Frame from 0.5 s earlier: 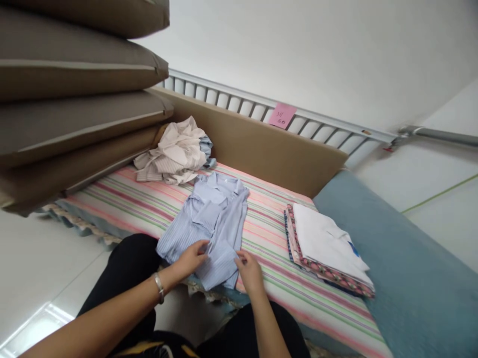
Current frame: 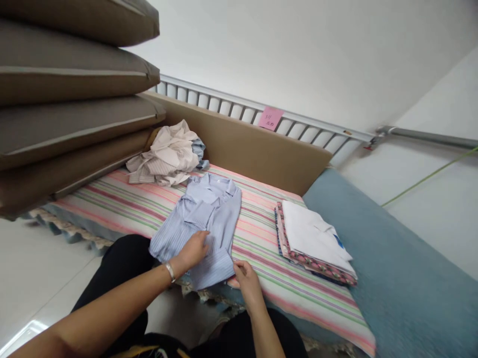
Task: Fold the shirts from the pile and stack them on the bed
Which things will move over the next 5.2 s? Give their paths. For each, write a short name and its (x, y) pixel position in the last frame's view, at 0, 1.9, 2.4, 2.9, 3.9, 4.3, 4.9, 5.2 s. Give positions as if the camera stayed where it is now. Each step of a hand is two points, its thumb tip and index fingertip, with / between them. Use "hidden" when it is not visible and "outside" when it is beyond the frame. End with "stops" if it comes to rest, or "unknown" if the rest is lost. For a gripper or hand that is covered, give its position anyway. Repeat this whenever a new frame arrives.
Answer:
light blue striped shirt: (203, 223) (207, 229) (202, 217) (203, 218) (212, 219) (210, 212) (210, 219) (208, 217)
right hand: (232, 264)/(233, 264) (231, 185)/(230, 188) (230, 189)/(232, 188) (221, 248)/(219, 241) (211, 268)/(205, 264) (219, 266)/(212, 259) (227, 240)/(226, 239) (223, 243)/(223, 237)

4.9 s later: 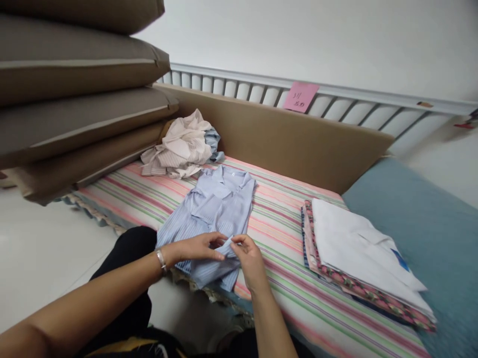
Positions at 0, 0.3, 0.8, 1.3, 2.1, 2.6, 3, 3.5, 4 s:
light blue striped shirt: (214, 217) (212, 214) (212, 212) (210, 220) (211, 222) (210, 220) (205, 219) (204, 223) (208, 225)
left hand: (224, 259)/(230, 244) (225, 238)/(221, 235) (222, 225)/(225, 216) (196, 265)/(215, 262) (198, 216)/(197, 211) (188, 210)/(181, 213) (183, 225)/(180, 223) (166, 238)/(165, 229) (164, 230)/(158, 230)
right hand: (231, 243)/(232, 241) (228, 245)/(230, 238) (224, 250)/(219, 248) (226, 247)/(221, 246) (214, 250)/(220, 236) (215, 250)/(220, 237) (215, 250)/(221, 237) (219, 251)/(226, 238) (244, 274)/(248, 270)

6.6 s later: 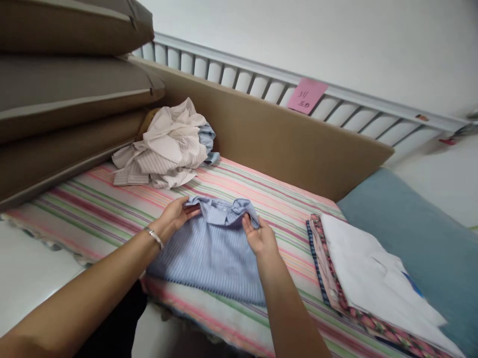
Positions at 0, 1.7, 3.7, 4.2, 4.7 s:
light blue striped shirt: (213, 249) (214, 242) (223, 255) (203, 308) outside
right hand: (256, 217)/(254, 215) (246, 207)/(245, 205) (256, 258)/(251, 251) outside unknown

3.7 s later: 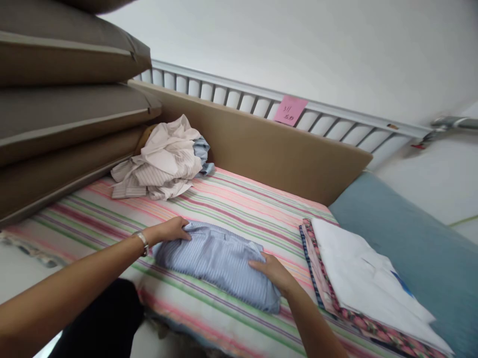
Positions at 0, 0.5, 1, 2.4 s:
light blue striped shirt: (218, 262) (198, 314) outside (378, 295)
right hand: (249, 263)/(246, 257) outside unknown

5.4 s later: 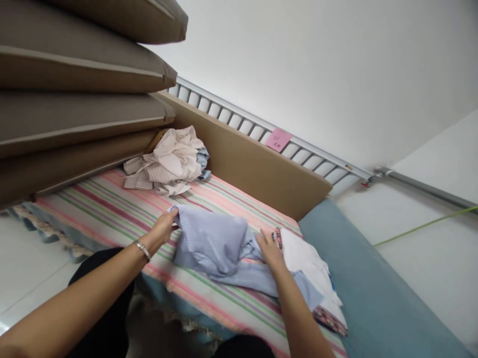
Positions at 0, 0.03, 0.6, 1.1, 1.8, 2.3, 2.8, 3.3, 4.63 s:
light blue striped shirt: (218, 247) (216, 247) (202, 251) (213, 255) (209, 255) (209, 255) (201, 255) (204, 254) (215, 269)
left hand: (181, 212)/(182, 214) (175, 212)/(176, 214) (156, 220)/(156, 219) (194, 277)/(202, 250) (183, 241)/(177, 228) (175, 233)/(176, 235) (162, 242)/(163, 242) (170, 225)/(169, 213) (177, 230)/(181, 224)
right hand: (256, 236)/(258, 230) (250, 244)/(253, 237) (234, 284)/(232, 278) (188, 279)/(197, 259) (200, 279)/(196, 279) (194, 279)/(192, 282) (210, 284)/(209, 274) (243, 295)/(237, 286) (227, 298)/(223, 291)

